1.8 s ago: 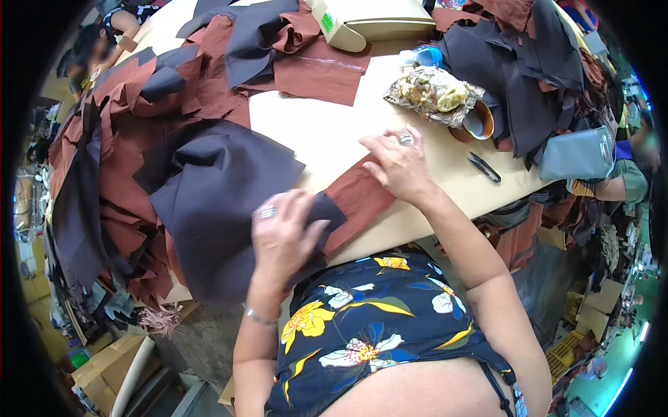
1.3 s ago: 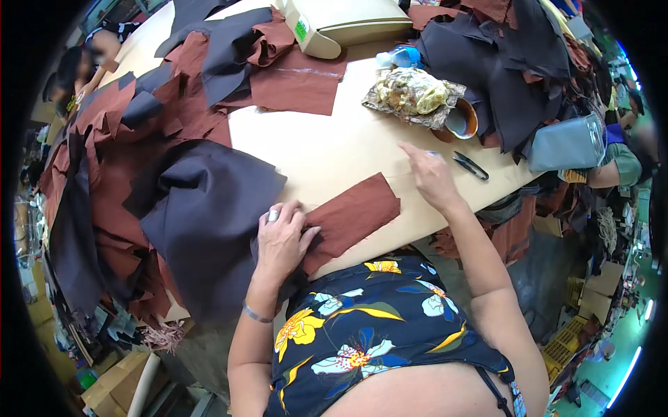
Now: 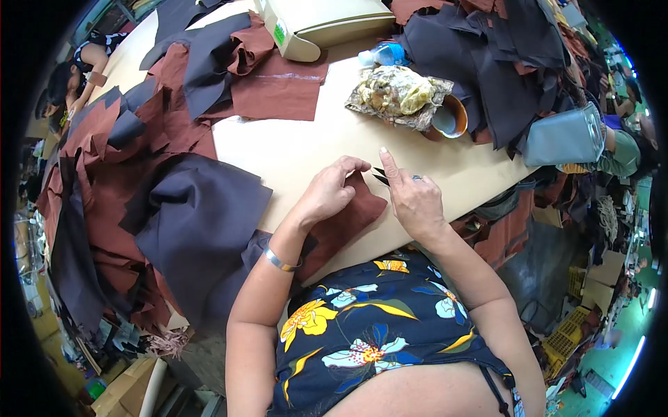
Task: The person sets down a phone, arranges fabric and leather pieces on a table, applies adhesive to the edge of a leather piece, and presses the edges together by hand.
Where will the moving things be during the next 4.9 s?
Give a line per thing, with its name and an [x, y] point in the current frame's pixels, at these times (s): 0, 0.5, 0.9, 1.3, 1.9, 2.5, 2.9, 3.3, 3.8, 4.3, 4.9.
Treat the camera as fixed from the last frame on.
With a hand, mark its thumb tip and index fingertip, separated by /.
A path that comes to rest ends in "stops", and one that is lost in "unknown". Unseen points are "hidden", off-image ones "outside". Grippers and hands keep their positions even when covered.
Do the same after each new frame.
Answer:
navy and rust-brown sewn fabric piece: [230, 229] [229, 231] [227, 230] [223, 230] [227, 234] [180, 208] [214, 213] [221, 217] stops
black thread snips: [388, 179] [372, 174] [431, 172] [451, 176] stops
left hand: [346, 189]/[365, 169] [351, 192]/[367, 159] [347, 199]/[348, 165] [304, 222]/[308, 217] [327, 221]/[322, 211] [203, 233]/[209, 202] [270, 236]/[276, 212] [277, 239]/[287, 219] [278, 239]/[286, 223] [280, 240]/[283, 229] [280, 241]/[280, 230]
right hand: [396, 186]/[386, 148] [384, 181]/[369, 144] [438, 178]/[432, 143] [386, 178]/[372, 154] [349, 204]/[310, 178] [297, 139]/[259, 130] [379, 205]/[367, 183] [446, 150]/[451, 121] [460, 149]/[457, 133] [365, 167]/[347, 145] [361, 166]/[349, 142]

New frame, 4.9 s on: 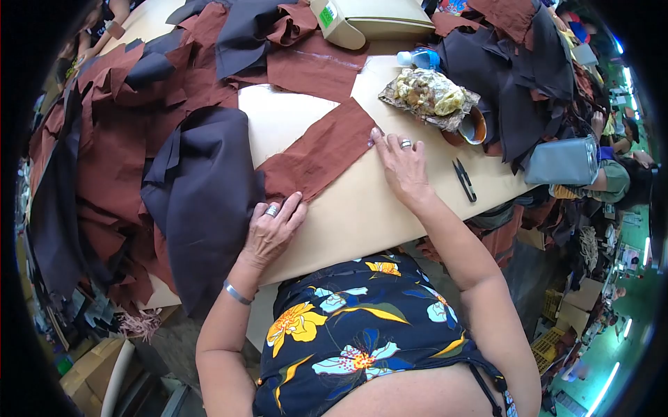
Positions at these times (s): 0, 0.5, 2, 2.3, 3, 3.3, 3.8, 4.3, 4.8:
left hand: [297, 219]/[300, 207] [294, 222]/[298, 211] [293, 226]/[297, 213] [292, 227]/[298, 213] [289, 233]/[296, 214] [292, 233]/[295, 213] [291, 234]/[298, 214] [291, 235]/[299, 216] [269, 244]/[276, 206]
right hand: [388, 156]/[381, 131] [382, 161]/[373, 135] [485, 147]/[477, 135] [437, 165]/[424, 154] [358, 184]/[345, 158] [331, 215]/[317, 190] [325, 212]/[303, 196] [365, 182]/[348, 160] [388, 155]/[366, 132]

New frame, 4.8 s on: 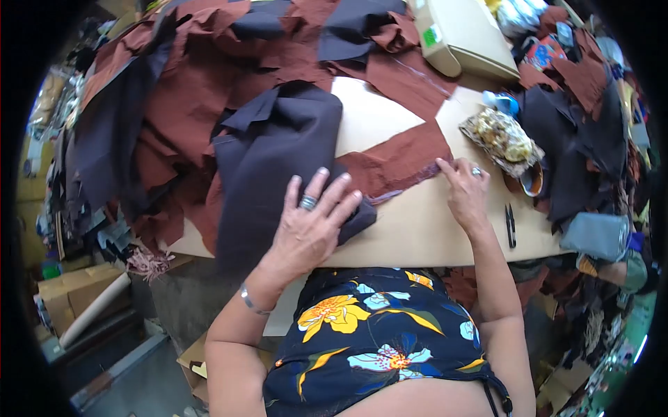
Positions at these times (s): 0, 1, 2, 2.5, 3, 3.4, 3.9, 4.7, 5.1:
navy and rust-brown sewn fabric piece: [303, 162] [296, 71] [281, 84] [327, 136] [336, 139] [335, 137] [345, 139] [336, 126] [353, 118]
left hand: [329, 227]/[351, 194] [232, 13]/[256, 17] [183, 67]/[170, 46] [278, 173]/[263, 145] [350, 101]/[349, 99] [314, 79]/[334, 42] [371, 116]/[368, 116] [376, 180]/[387, 158] [365, 147]/[373, 129]
right hand: [455, 182]/[443, 155] [382, 204]/[387, 180] [385, 206]/[366, 151] [431, 192]/[445, 145] [438, 205]/[452, 157] [450, 192]/[451, 136] [457, 171]/[461, 151] [465, 183]/[495, 162] [504, 154]/[536, 109]

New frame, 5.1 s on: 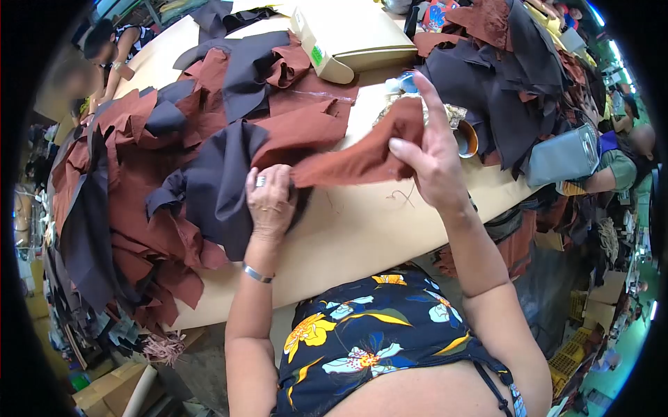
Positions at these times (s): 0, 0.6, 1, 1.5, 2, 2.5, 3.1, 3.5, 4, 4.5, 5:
navy and rust-brown sewn fabric piece: [256, 172] [255, 202] stops
black thread snips: [464, 194] [464, 194] [455, 191] [390, 198] [377, 197] [378, 200] [378, 207] [385, 203] [386, 206] [387, 203] [447, 190]
left hand: [288, 186]/[287, 169] [273, 239]/[278, 215] [297, 234]/[305, 210] [296, 231]/[303, 208] [294, 232]/[302, 207] [292, 230]/[301, 206] [292, 227]/[301, 204] [337, 223]/[344, 211] [336, 223]/[347, 206] [338, 224]/[350, 207] [321, 217]/[335, 197]
right hand: [391, 143]/[410, 79] [400, 166]/[394, 144] [456, 195]/[457, 173] [396, 201]/[393, 186] [384, 198]/[384, 194] [387, 202]/[386, 197] [386, 206]/[385, 203] [392, 205]/[393, 200] [394, 208]/[394, 204] [393, 207]/[393, 204] [449, 197]/[451, 178]

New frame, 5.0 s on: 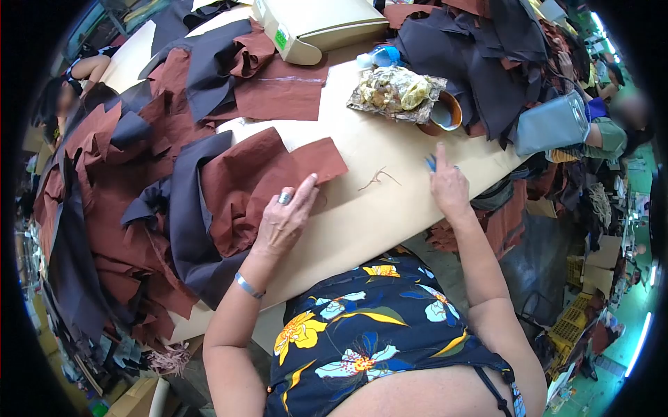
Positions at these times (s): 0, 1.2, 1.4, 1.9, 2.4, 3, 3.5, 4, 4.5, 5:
navy and rust-brown sewn fabric piece: [230, 200] [233, 188] [233, 187] [199, 173] [233, 200] stops
black thread snips: [433, 166] [451, 169] stops
left hand: [301, 208]/[313, 185] [296, 200]/[297, 185] [294, 198]/[293, 189] [195, 197]/[195, 171] [284, 232]/[293, 206] [285, 231]/[292, 205] [284, 231]/[293, 205] [285, 231]/[292, 206] stops
right hand: [436, 173]/[436, 153] [403, 189]/[392, 165] [359, 164]/[342, 140] [289, 90]/[261, 71] [345, 132]/[323, 113] [446, 139]/[450, 114] [460, 143]/[457, 125] [374, 158]/[361, 136] [374, 154]/[365, 131] [371, 157]/[357, 133]

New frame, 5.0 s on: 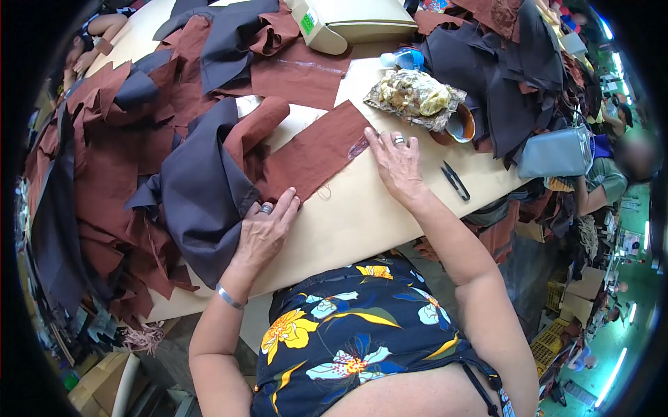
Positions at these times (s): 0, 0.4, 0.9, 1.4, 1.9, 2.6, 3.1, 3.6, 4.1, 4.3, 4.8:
left hand: [281, 220]/[293, 198] [281, 220]/[293, 199] [280, 222]/[292, 200] [281, 221]/[289, 204] [282, 217]/[290, 202] [282, 220]/[292, 203] [280, 220]/[286, 209] [281, 220]/[286, 209] [280, 219]/[285, 208] [280, 221]/[285, 209] [273, 231]/[279, 205]
right hand: [382, 156]/[371, 130] [365, 179]/[350, 155] [350, 190]/[336, 165] [343, 201]/[322, 183] [471, 146]/[460, 130] [352, 197]/[330, 174] [349, 186]/[339, 161] [323, 215]/[312, 188] [318, 213]/[301, 197] [316, 216]/[299, 201] [341, 195]/[320, 176]

